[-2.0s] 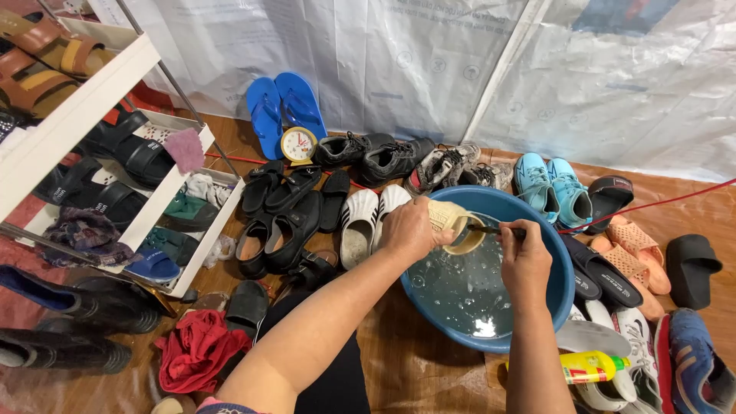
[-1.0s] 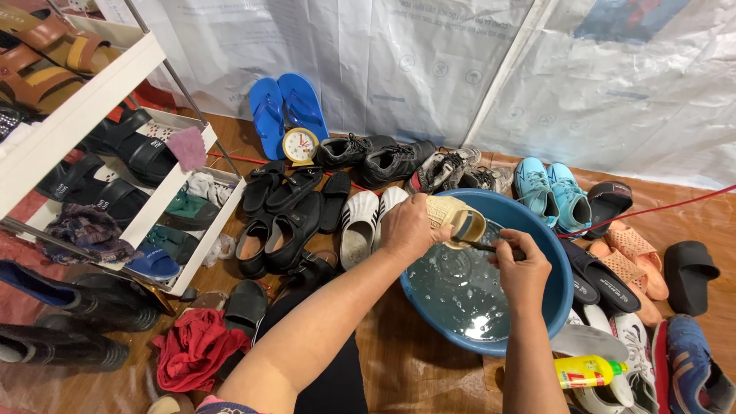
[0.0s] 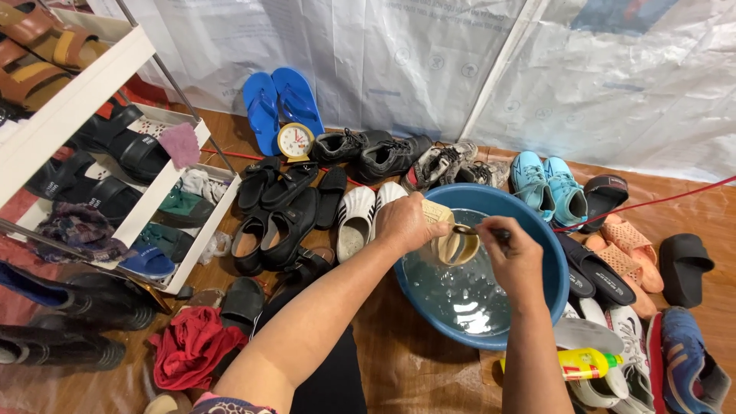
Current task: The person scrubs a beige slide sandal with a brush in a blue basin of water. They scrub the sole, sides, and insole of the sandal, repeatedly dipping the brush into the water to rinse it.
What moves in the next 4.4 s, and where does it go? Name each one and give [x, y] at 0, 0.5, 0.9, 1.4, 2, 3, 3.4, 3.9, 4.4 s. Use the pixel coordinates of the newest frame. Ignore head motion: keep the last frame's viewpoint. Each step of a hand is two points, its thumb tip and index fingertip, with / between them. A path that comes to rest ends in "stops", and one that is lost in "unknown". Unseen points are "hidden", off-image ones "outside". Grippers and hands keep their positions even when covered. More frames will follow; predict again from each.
beige slide sandal: [447, 232] [444, 227] [420, 229] [437, 231] [432, 227] [434, 234] [419, 234] [431, 231] [424, 228]
black toothbrush: [477, 231] [482, 235] [557, 260] [481, 288] [491, 277] [480, 286] [488, 291] [473, 283] [477, 281]
left hand: [453, 229]/[420, 213] [442, 222]/[413, 207] [408, 213]/[385, 203] [395, 203]/[393, 212] [399, 204]/[395, 209] [402, 209]/[396, 213] [403, 217]/[386, 206] [393, 207]/[390, 213] [393, 209]/[384, 203]
right hand: [481, 233]/[483, 226] [484, 243]/[478, 234] [577, 268]/[582, 270] [496, 304]/[491, 293] [503, 304]/[503, 294] [490, 300]/[486, 290] [493, 308]/[489, 301] [482, 296]/[478, 283] [488, 297]/[487, 287]

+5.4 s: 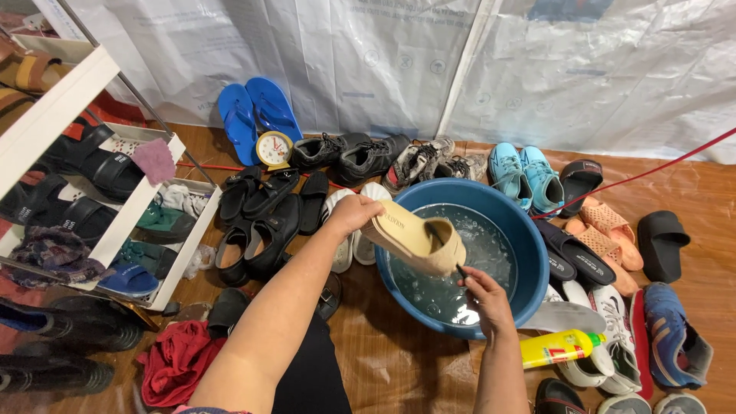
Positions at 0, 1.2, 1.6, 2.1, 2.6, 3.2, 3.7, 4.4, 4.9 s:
beige slide sandal: [414, 237] [408, 228] [414, 230] [413, 238] [401, 248] [409, 241] [404, 229] [406, 229] [410, 232]
black toothbrush: [461, 270] [439, 259] [452, 252] [469, 266] [467, 260] [446, 252] [462, 260] [416, 246] [455, 261]
left hand: [384, 214]/[379, 210] [387, 238]/[388, 208] [391, 237]/[393, 209] [383, 252]/[387, 218] [387, 257]/[391, 222] [387, 245]/[394, 213] [381, 236]/[381, 205] stops
right hand: [466, 279]/[465, 268] [450, 277]/[448, 267] [462, 279]/[459, 270] [478, 289]/[479, 285] [478, 286]/[478, 280] [462, 285]/[458, 274] [470, 285]/[469, 278] [431, 278]/[427, 270] [461, 282]/[460, 274]

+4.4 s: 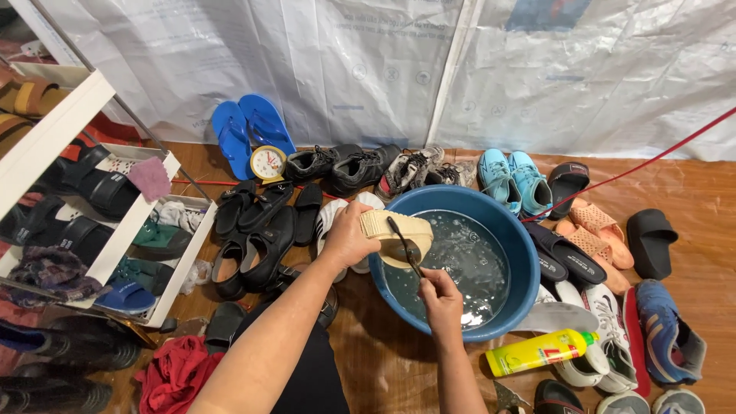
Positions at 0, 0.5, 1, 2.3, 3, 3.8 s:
beige slide sandal: [397, 235] [401, 237] [413, 243] [404, 240] [404, 233] [403, 229]
black toothbrush: [408, 251] [448, 265] [466, 273] [457, 260] [431, 250] [435, 255]
left hand: [374, 243]/[369, 212] [373, 249]/[367, 215] [365, 259]/[372, 222] [366, 250]/[371, 221] stops
right hand: [423, 282]/[419, 275] [455, 286]/[454, 277] [474, 292]/[471, 287] [468, 285]/[467, 277] [450, 283]/[448, 273] [454, 287]/[454, 274]

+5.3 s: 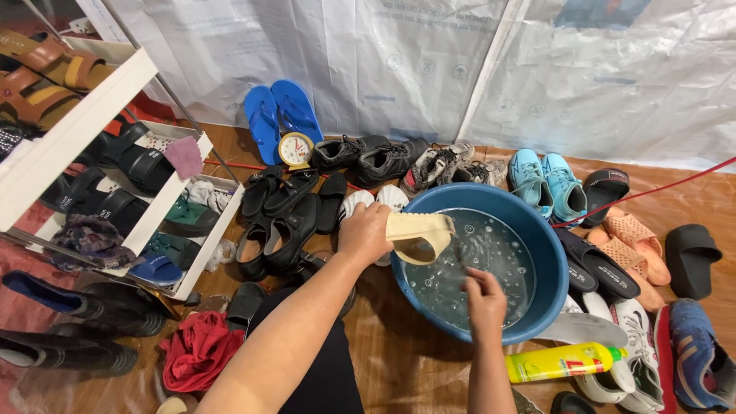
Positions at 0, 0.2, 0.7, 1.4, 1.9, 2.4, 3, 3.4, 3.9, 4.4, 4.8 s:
black toothbrush: [461, 255] [428, 251] [438, 247] [451, 260] [447, 259] [455, 260] [480, 261] [490, 274] [483, 262] [471, 245] [485, 260]
left hand: [386, 243]/[384, 216] [387, 243]/[386, 217] [383, 243]/[384, 216] [380, 238]/[383, 217] [376, 237]/[380, 216] [377, 241]/[381, 214] [376, 244]/[372, 223] [384, 242]/[375, 225] [389, 238]/[381, 243] [389, 232]/[384, 238] [388, 232]/[386, 240]
right hand: [469, 283]/[468, 271] [441, 279]/[438, 268] [449, 278]/[447, 268] [473, 286]/[470, 274] [468, 287]/[464, 274] [472, 287]/[468, 278] [491, 287]/[488, 280] [501, 297]/[501, 293] [491, 279]/[488, 272] [480, 278]/[477, 271] [489, 279]/[488, 272]

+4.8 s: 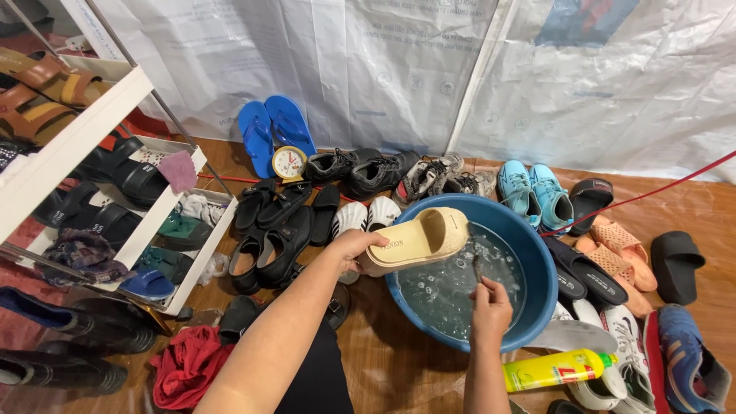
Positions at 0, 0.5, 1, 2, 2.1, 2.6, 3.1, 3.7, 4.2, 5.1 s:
beige slide sandal: [415, 240] [416, 241] [422, 241] [428, 242] [426, 244] [428, 240] [414, 240] [397, 267] [404, 264] [404, 263]
black toothbrush: [477, 268] [473, 306] [431, 254] [465, 268] [482, 270] [481, 269] [491, 263] [496, 273] [487, 269] [445, 270]
left hand: [383, 242]/[382, 250] [381, 251]/[376, 245] [384, 254]/[384, 226] [387, 254]/[391, 223] [386, 255]/[389, 223] [376, 260]/[380, 229] [384, 259]/[380, 229] [379, 274]/[367, 269] [399, 265]/[381, 261] [397, 263]/[388, 256]
right hand: [482, 287]/[481, 280] [483, 315]/[480, 316] [450, 286]/[446, 276] [469, 289]/[469, 281] [490, 295]/[489, 292] [489, 294]/[486, 287] [501, 294]/[501, 281] [506, 297]/[507, 293] [512, 302]/[508, 289] [466, 292]/[462, 278]

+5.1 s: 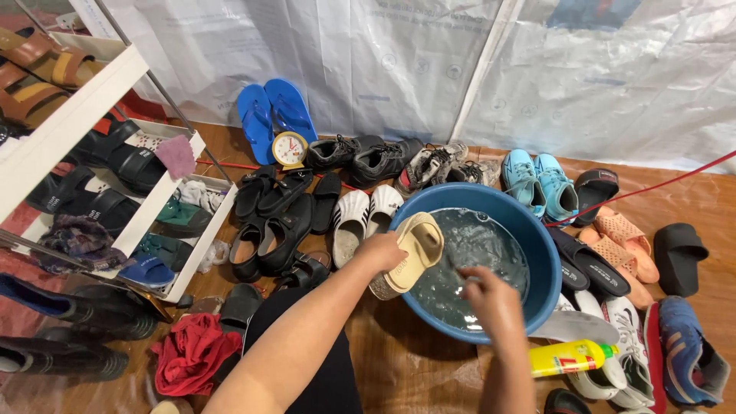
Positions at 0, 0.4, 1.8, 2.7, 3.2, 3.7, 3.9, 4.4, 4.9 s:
beige slide sandal: [408, 253] [408, 253] [397, 258] [400, 257] [411, 269] [407, 258] [407, 259] [400, 255] [401, 256]
black toothbrush: [451, 261] [482, 270] [461, 277] [464, 277] [439, 275] [454, 275] [467, 271] [466, 302] [454, 273]
left hand: [402, 253]/[392, 246] [398, 256]/[393, 241] [387, 257]/[385, 244] [393, 252]/[377, 256] [394, 259]/[394, 248] [392, 252]/[392, 240] [395, 254]/[394, 243] [392, 252]/[388, 240] [393, 250]/[386, 241]
right hand: [471, 284]/[468, 269] [507, 292]/[501, 281] [475, 293]/[472, 283] [485, 300]/[481, 291] [465, 292]/[458, 285] [472, 294]/[467, 282] [476, 288]/[476, 278] [480, 310]/[475, 305] [467, 294]/[464, 284]

